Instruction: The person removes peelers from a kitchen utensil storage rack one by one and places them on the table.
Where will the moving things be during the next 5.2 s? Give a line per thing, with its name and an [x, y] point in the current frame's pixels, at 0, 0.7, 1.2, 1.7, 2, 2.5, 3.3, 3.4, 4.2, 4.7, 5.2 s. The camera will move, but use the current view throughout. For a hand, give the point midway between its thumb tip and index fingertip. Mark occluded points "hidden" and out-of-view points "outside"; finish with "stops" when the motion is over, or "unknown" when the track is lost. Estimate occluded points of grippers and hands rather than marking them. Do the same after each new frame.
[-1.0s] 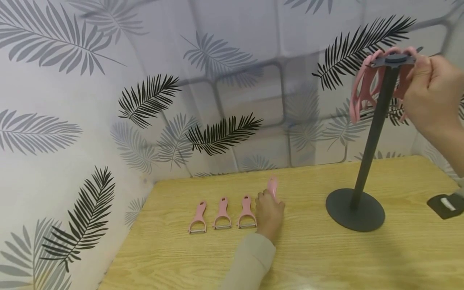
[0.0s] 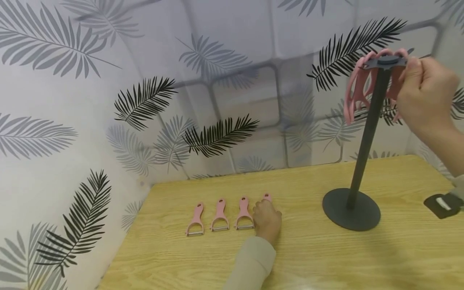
pink peeler: [351, 89] [351, 89] [351, 89] [351, 89] [351, 89] [351, 89] [351, 89] [351, 89] [351, 90] [348, 92] [325, 100]
left hand: [271, 206] [270, 203] [278, 176] [295, 151] [308, 141] [317, 131] [330, 116] [332, 114] [340, 107] [340, 109] [321, 114]
right hand: [392, 76] [396, 80] [375, 82] [375, 83] [376, 82] [377, 82] [381, 78] stops

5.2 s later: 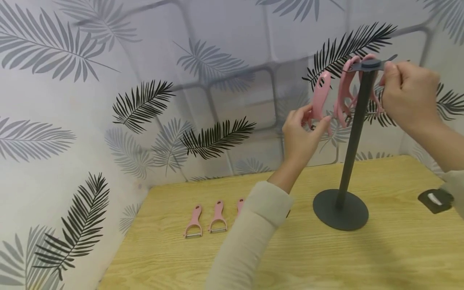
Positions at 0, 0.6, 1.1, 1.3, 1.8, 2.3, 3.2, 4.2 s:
pink peeler: [320, 101] [294, 137] [293, 165] [295, 180] [295, 197] [295, 203] [292, 206] [294, 208]
left hand: [316, 115] [294, 145] [292, 169] [293, 181] [293, 198] [293, 204] [291, 205] [292, 195]

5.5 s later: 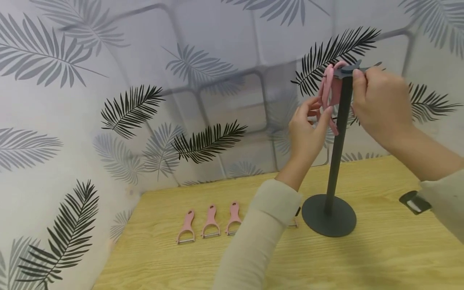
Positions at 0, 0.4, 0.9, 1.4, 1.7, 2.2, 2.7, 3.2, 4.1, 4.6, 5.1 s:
pink peeler: [326, 97] [327, 97] [320, 97] [312, 101] [301, 116] [277, 140] [246, 174] [223, 203] [201, 246] [198, 260] [196, 266]
left hand: [319, 107] [321, 106] [317, 103] [309, 108] [300, 120] [279, 141] [253, 171] [232, 197] [212, 236] [210, 246] [210, 252]

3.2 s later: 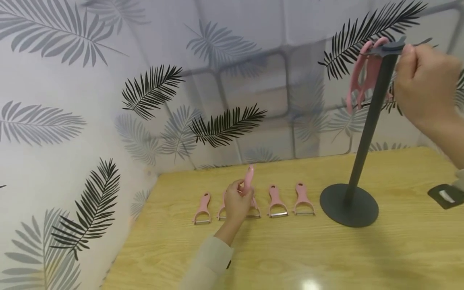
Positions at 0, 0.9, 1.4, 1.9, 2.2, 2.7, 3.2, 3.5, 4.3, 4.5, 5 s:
pink peeler: [248, 185] [224, 226] [222, 238] [220, 244] stops
left hand: [249, 181] [228, 218] [226, 227] [226, 233] [226, 233] [232, 203] [267, 154] [292, 138] [341, 96] stops
right hand: [394, 68] [394, 63] [391, 64] [394, 63] [392, 65] [395, 63] [398, 63] [399, 62] [403, 57] [403, 58] [400, 60]

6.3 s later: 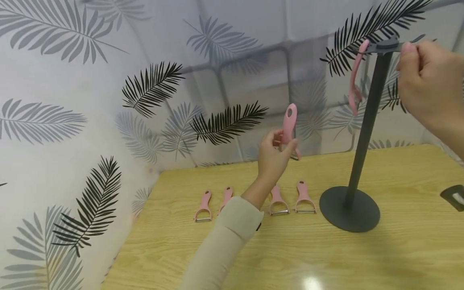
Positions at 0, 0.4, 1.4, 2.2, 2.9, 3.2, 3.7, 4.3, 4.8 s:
pink peeler: [289, 130] [273, 157] [257, 198] [251, 224] [252, 239] [252, 240] [253, 243] [254, 251] [254, 251]
left hand: [288, 136] [273, 159] [258, 195] [251, 220] [253, 234] [255, 236] [253, 226] [275, 186] [316, 139]

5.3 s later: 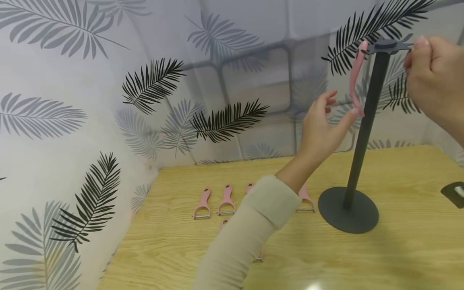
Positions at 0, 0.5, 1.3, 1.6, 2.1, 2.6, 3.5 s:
pink peeler: [354, 78] [354, 80] [342, 79] [333, 84] [309, 123] [289, 159] hidden
left hand: [339, 104] [344, 92] [335, 95] [327, 98] [304, 132] [288, 163] unknown
right hand: [401, 62] [400, 59] [399, 62] [401, 62] [395, 62] [394, 81] unknown

